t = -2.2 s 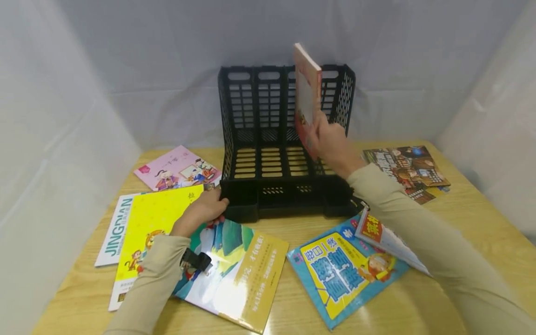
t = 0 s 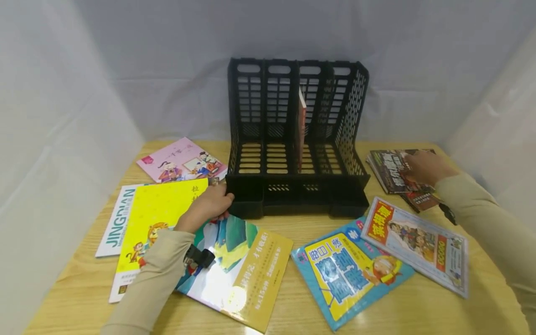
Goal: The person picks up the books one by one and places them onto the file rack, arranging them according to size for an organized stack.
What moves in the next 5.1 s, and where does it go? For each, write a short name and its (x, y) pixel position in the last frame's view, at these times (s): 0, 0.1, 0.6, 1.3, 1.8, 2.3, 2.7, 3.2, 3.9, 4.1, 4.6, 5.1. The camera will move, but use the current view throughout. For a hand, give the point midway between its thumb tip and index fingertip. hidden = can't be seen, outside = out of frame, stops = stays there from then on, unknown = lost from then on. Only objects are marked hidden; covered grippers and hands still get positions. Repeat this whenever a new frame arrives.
black book with brown illustrated cover: (410, 170) (410, 170) (411, 167) (406, 135) (396, 131) (395, 124) (389, 115) (388, 113) (376, 113) (373, 111) (354, 111) (343, 114)

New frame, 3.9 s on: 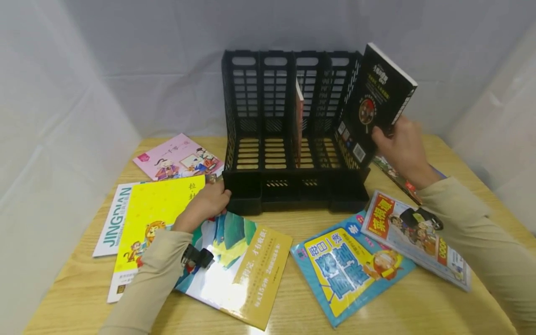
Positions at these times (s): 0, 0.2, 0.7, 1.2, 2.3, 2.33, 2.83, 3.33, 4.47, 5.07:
black book with brown illustrated cover: (375, 105) (373, 103) (353, 104) (342, 106) (330, 120) stops
black book with red and blue illustrated cover: (402, 177) (402, 177) (402, 177) (402, 177) (402, 177) (402, 177) (402, 177) (404, 165) (406, 160) (402, 137)
right hand: (365, 121) (362, 119) (345, 119) (333, 123) (327, 127) (328, 126) (365, 127) (386, 181) (388, 178) (397, 147)

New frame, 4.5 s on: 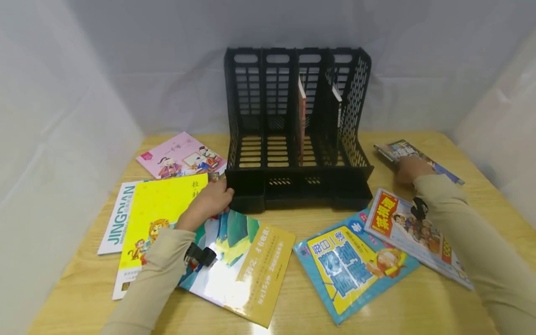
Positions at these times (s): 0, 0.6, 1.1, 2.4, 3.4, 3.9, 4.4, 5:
black book with red and blue illustrated cover: (410, 158) (406, 134) (402, 115) (363, 91) (340, 87) (342, 100) (340, 112) (342, 120)
right hand: (392, 176) (401, 145) (399, 130) (358, 107) (333, 108) (333, 119) (331, 124) (341, 132)

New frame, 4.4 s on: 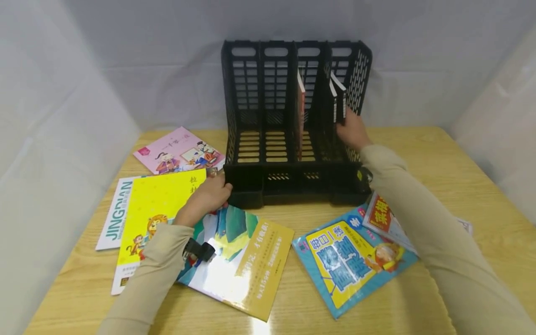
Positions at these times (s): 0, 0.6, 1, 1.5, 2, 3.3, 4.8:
gray-blue book with red title panel: (387, 223) (387, 223) (387, 223) (420, 224) (425, 225) (423, 117) (309, 90)
right hand: (330, 119) (340, 127) (373, 175) (391, 236) (400, 232) (401, 140) (302, 100)

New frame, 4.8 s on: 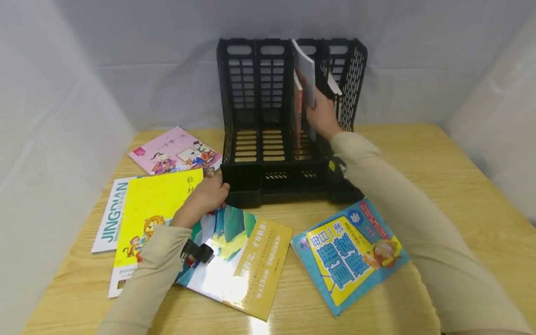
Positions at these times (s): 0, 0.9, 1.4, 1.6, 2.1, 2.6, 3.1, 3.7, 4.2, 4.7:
gray-blue book with red title panel: (306, 88) (301, 108) stops
blue workbook with yellow panel: (349, 255) (349, 255) (349, 255) (349, 255) (349, 255) (350, 254) (350, 255) (353, 247) (363, 180) (379, 106)
right hand: (298, 99) (294, 125) (311, 140) (332, 161) (347, 230) (347, 246) (350, 249) (350, 244) (373, 197) (357, 127)

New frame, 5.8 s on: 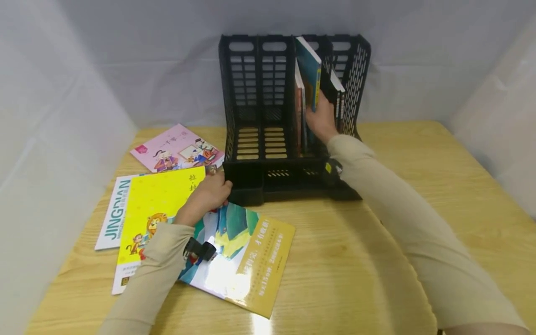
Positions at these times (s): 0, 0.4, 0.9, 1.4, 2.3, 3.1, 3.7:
blue workbook with yellow panel: (309, 86) (306, 90) (307, 107) stops
green and gold picture book: (233, 253) (233, 253) (233, 253) (233, 253) (223, 251) (223, 250) (181, 209)
left hand: (224, 180) (224, 181) (224, 180) (225, 181) (193, 286) (207, 252) (177, 220)
right hand: (301, 100) (297, 105) (297, 124) (305, 137) (358, 144) (349, 158) (353, 182)

